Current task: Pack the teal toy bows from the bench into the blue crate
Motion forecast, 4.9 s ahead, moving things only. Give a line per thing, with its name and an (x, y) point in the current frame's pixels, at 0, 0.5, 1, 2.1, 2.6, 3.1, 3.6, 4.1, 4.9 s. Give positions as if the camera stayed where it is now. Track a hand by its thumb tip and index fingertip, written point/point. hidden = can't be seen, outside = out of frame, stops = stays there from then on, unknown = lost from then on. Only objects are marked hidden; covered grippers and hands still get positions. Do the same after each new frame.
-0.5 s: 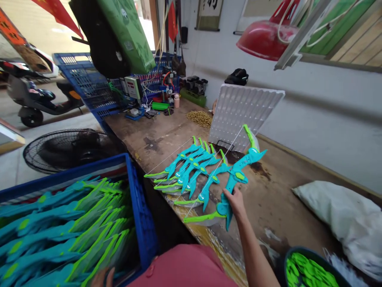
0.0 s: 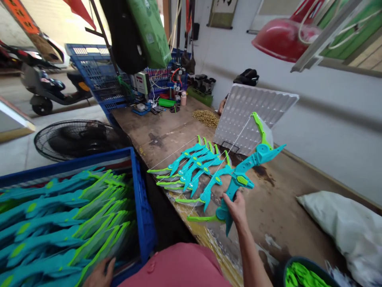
teal and green toy bow: (242, 180) (154, 192) outside outside outside outside hidden hidden hidden
teal and green toy bow: (217, 180) (217, 180) (217, 180) (217, 180) (216, 180) (234, 183) (86, 251) outside outside
left hand: (110, 258)/(114, 262) (124, 253)/(124, 251) outside outside outside/(84, 276) outside/(95, 278) outside outside outside
right hand: (223, 192)/(226, 193) (170, 201)/(172, 192) (70, 272)/(70, 268) (109, 242)/(106, 234) (203, 190)/(208, 191) (218, 196)/(222, 199) (154, 204)/(147, 199) (119, 225)/(107, 222) (132, 209)/(134, 204)

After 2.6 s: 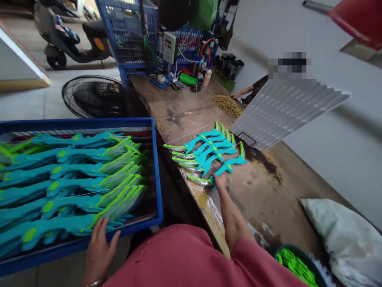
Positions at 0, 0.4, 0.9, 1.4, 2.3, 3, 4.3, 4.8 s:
teal and green toy bow: (229, 167) (250, 172) (136, 189) (103, 224) (94, 229) (100, 228) (148, 240) (139, 276)
left hand: (118, 228)/(109, 216) (123, 228)/(118, 219) (42, 267)/(58, 232) outside outside outside outside/(73, 286) outside
right hand: (213, 173)/(217, 175) (231, 180)/(233, 183) (178, 172)/(172, 166) (148, 182)/(138, 177) (162, 171)/(159, 168) (168, 177)/(167, 173) (177, 193)/(171, 186) (178, 220)/(163, 212)

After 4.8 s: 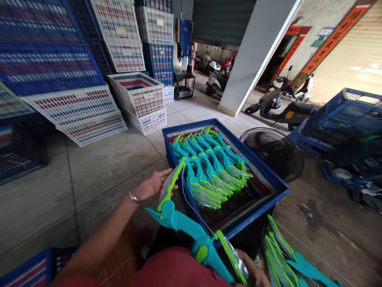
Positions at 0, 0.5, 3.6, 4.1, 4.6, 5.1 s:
teal and green toy bow: (202, 252) (197, 257) hidden (217, 140) stops
left hand: (157, 173)/(175, 171) (187, 263)/(214, 224) unknown
right hand: (238, 286)/(226, 252) (234, 286)/(221, 256) (248, 264)/(246, 264) outside outside outside

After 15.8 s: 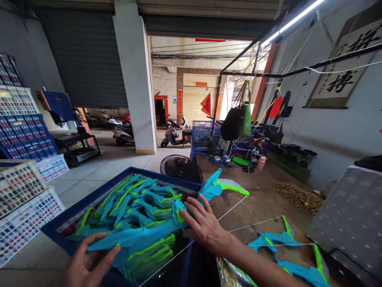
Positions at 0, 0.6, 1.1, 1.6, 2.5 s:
teal and green toy bow: (179, 214) (153, 252) outside (141, 273) (108, 208)
right hand: (185, 227)/(183, 209) (203, 223)/(197, 219) unknown

